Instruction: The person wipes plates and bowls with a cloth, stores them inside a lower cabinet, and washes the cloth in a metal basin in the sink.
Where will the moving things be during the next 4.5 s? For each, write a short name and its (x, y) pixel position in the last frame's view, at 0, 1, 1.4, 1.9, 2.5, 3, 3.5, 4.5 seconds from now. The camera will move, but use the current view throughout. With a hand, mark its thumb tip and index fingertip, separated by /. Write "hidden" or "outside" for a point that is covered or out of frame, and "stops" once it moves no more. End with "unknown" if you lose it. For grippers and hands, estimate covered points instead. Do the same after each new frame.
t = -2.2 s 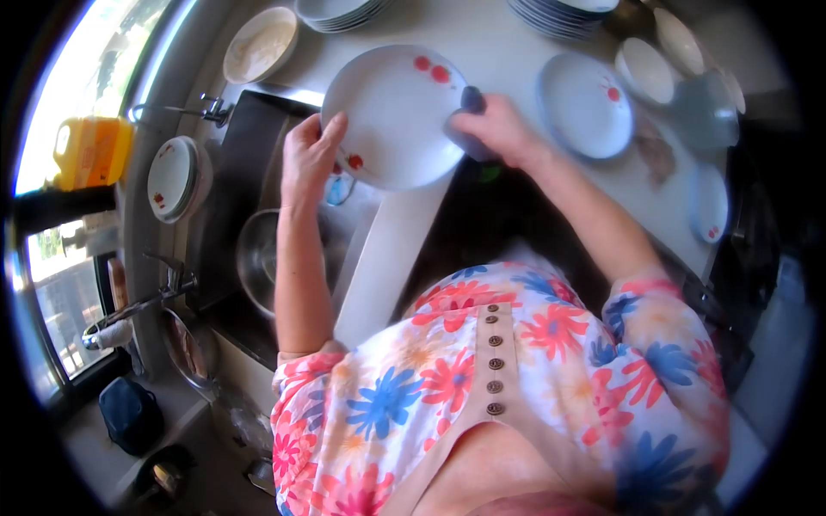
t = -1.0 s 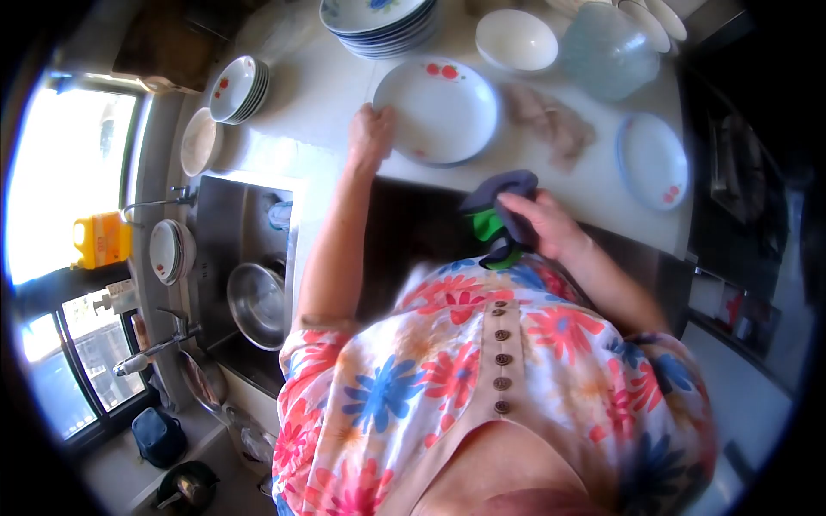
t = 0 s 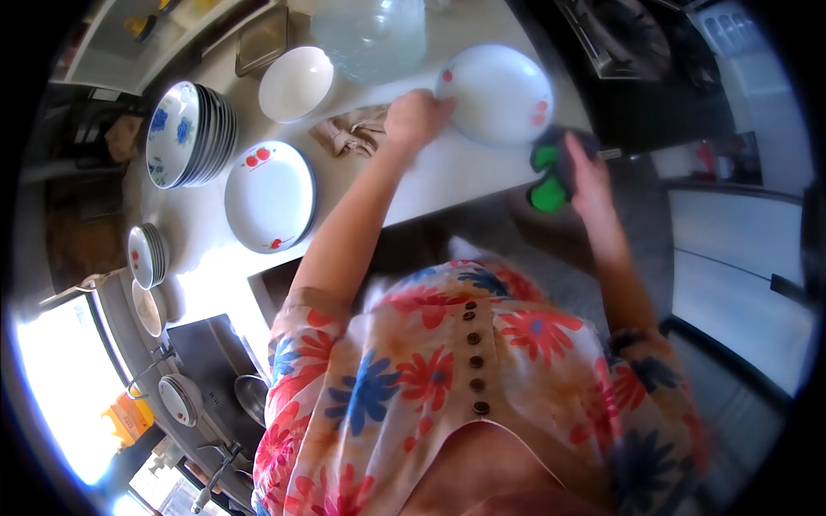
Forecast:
white plate with red fruit print: (494, 94) (487, 117) (355, 165) (236, 254) (214, 307) (213, 323) (217, 317) (240, 321)
dark grey and green cloth: (555, 168) (557, 159) (467, 181) (298, 235) (251, 281) (239, 295) (242, 287) (208, 318)
left hand: (447, 102)/(432, 114) (426, 132)/(420, 83) (289, 211)/(265, 158) (209, 293)/(181, 265) (190, 336)/(175, 314) (192, 354)/(179, 332) (195, 348)/(181, 326) (209, 328)/(220, 317)
right hand: (569, 134)/(561, 137) (539, 146)/(547, 118) (447, 174)/(432, 136) (287, 241)/(269, 206) (243, 290)/(237, 263) (238, 309)/(231, 285) (241, 299)/(234, 279) (203, 287)/(200, 291)

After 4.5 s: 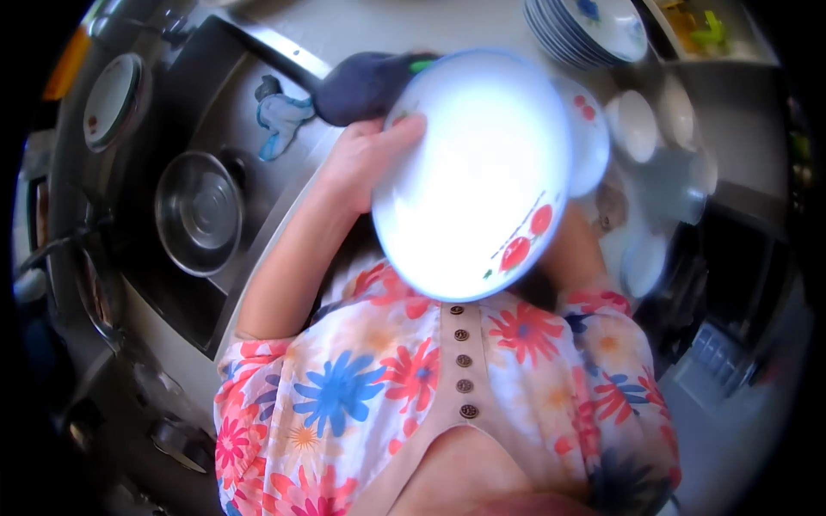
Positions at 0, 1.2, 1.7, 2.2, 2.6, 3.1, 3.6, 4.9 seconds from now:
white plate with red fruit print: (472, 175) (562, 114) (551, 115) (560, 130) (561, 133) (589, 152) stops
white plate with red fruit print: (644, 262) (644, 262) (646, 259) (647, 259) (648, 261) (649, 264) (653, 261) (512, 86)
dark grey and green cloth: (368, 88) (583, 286) (603, 293) (610, 298) (613, 299) (602, 301) (661, 309) (517, 245)
left hand: (421, 120)/(425, 124) (546, 79)/(539, 80) (536, 84)/(525, 76) (537, 91)/(532, 76) (532, 99)/(525, 78) (635, 251)/(622, 234) (635, 234)/(635, 220) (469, 41)/(470, 28)
right hand: (445, 74)/(412, 62) (619, 292)/(613, 281) (644, 289)/(633, 289) (645, 292)/(637, 290) (646, 294)/(640, 291) (641, 298)/(634, 295) (694, 319)/(686, 295) (594, 254)/(584, 237)

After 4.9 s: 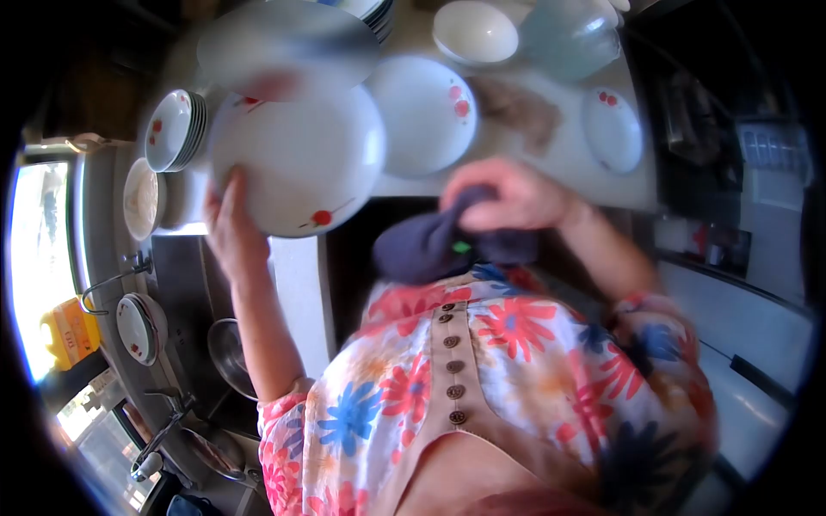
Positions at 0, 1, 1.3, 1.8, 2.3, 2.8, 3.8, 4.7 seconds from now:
white plate with red fruit print: (297, 155) (402, 110) (413, 112) (383, 106) stops
white plate with red fruit print: (612, 129) (609, 130) (617, 137) (568, 134) (504, 128) (364, 161) (247, 192) (403, 287)
dark grey and green cloth: (441, 243) (541, 145) (541, 145) (549, 158) (556, 172) (415, 207) (580, 136) (581, 155)
left hand: (237, 172)/(237, 155) (344, 103)/(325, 93) (349, 106)/(333, 97) (472, 119)/(448, 102) (418, 148)/(422, 123) (318, 181)/(324, 164) (216, 217)/(223, 200) (351, 279)/(361, 266)
right hand: (469, 220)/(451, 211) (625, 159)/(620, 161) (633, 165)/(628, 166) (609, 155)/(599, 152) (564, 157)/(564, 136) (429, 204)/(403, 178) (601, 123)/(590, 116) (452, 284)/(455, 292)

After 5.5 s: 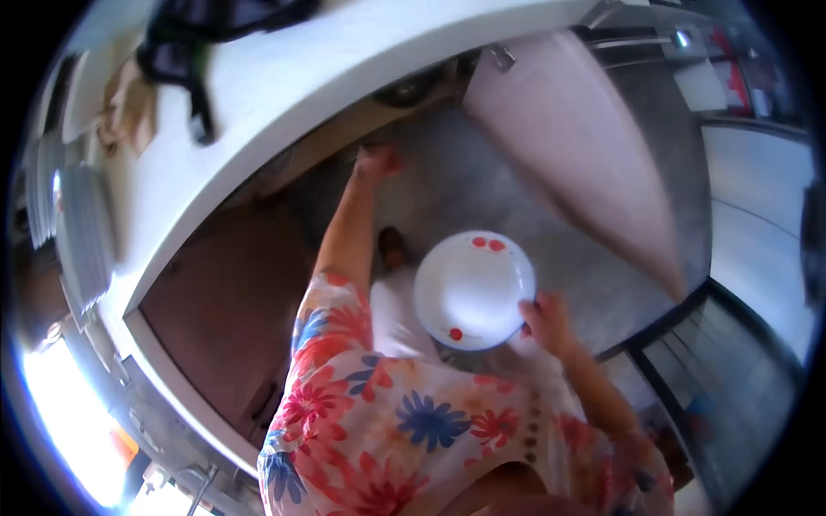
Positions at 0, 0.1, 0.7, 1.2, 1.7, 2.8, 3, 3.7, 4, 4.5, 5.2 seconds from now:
white plate with red fruit print: (474, 290) (475, 290) (481, 280) (482, 279) (459, 240) (351, 245) (349, 243) (349, 244) (381, 257) (468, 296) (467, 305)
stainless steel bowl: (408, 90) (408, 90) (408, 90) (410, 90) (394, 191) (290, 328) (288, 325) (301, 313) (324, 295) (379, 174) (392, 112)
left hand: (393, 146)/(396, 150) (402, 139)/(405, 143) (388, 102)/(389, 113) (375, 94)/(378, 96) (379, 215)/(381, 210) (319, 317)/(322, 308) (314, 314)/(317, 307) (316, 314)/(318, 305) (340, 306)/(343, 303) (361, 206)/(362, 201) (383, 141)/(389, 139)
right hand: (521, 301)/(522, 311) (520, 304)/(520, 313) (521, 294)/(515, 293) (519, 295)/(514, 296) (497, 264)/(492, 268) (398, 265)/(419, 275) (396, 262)/(418, 273) (396, 254)/(425, 266) (428, 265)/(444, 287) (494, 325)/(493, 348) (488, 331)/(485, 354)

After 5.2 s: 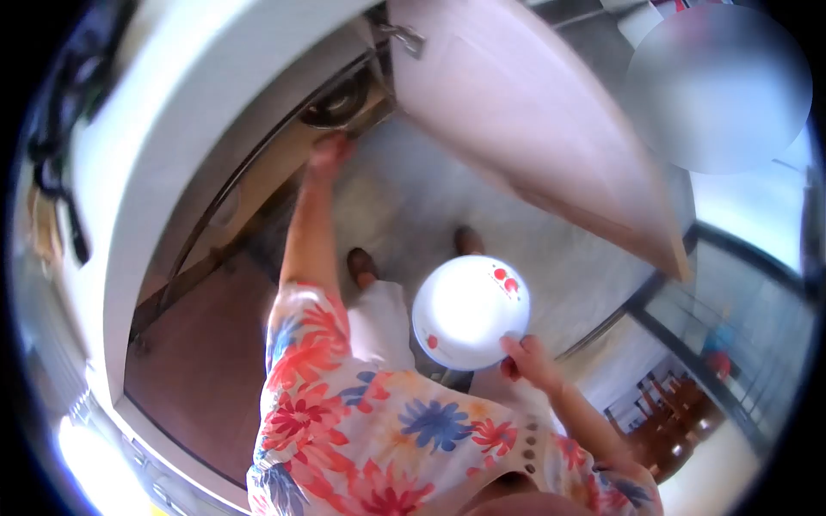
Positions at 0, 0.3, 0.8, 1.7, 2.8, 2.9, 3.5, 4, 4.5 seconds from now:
white plate with red fruit print: (471, 312) (465, 322) (101, 451) hidden hidden hidden hidden hidden hidden
stack of white plates with red fruit print: (62, 325) (62, 325) (62, 325) (62, 325) hidden hidden hidden (176, 507) (295, 401)
left hand: (331, 136)/(338, 133) (375, 299)/(397, 298) (104, 471)/(77, 430) unknown
right hand: (504, 338)/(506, 366) (516, 345)/(522, 372) unknown

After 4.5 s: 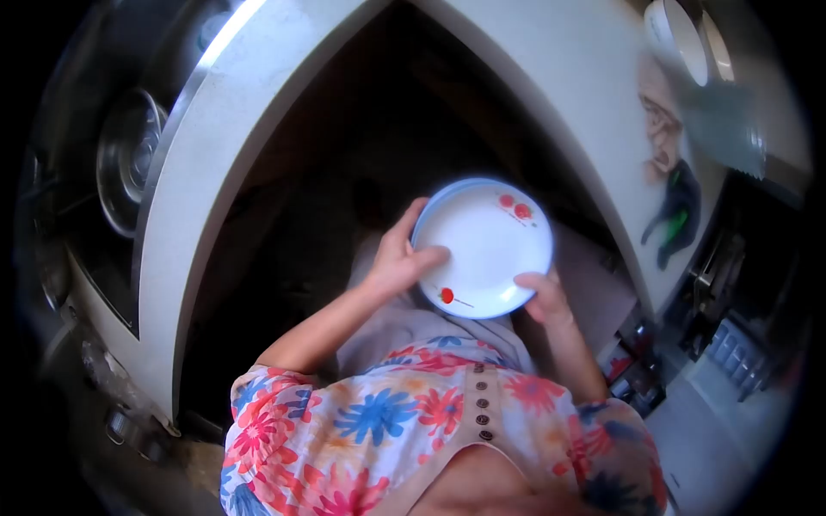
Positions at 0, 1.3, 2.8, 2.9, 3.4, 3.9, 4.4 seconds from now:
stack of white plates with red fruit print: (483, 248) (572, 142) hidden hidden hidden hidden hidden
left hand: (444, 251)/(431, 205) (557, 125)/(559, 103) (510, 100)/(505, 86) (508, 99)/(505, 85) (510, 106)/(506, 91) (512, 112)/(508, 95) (513, 115)/(509, 98)
right hand: (519, 281)/(513, 247) (574, 173)/(573, 153) (665, 100)/(678, 98) (665, 100)/(678, 99) unknown

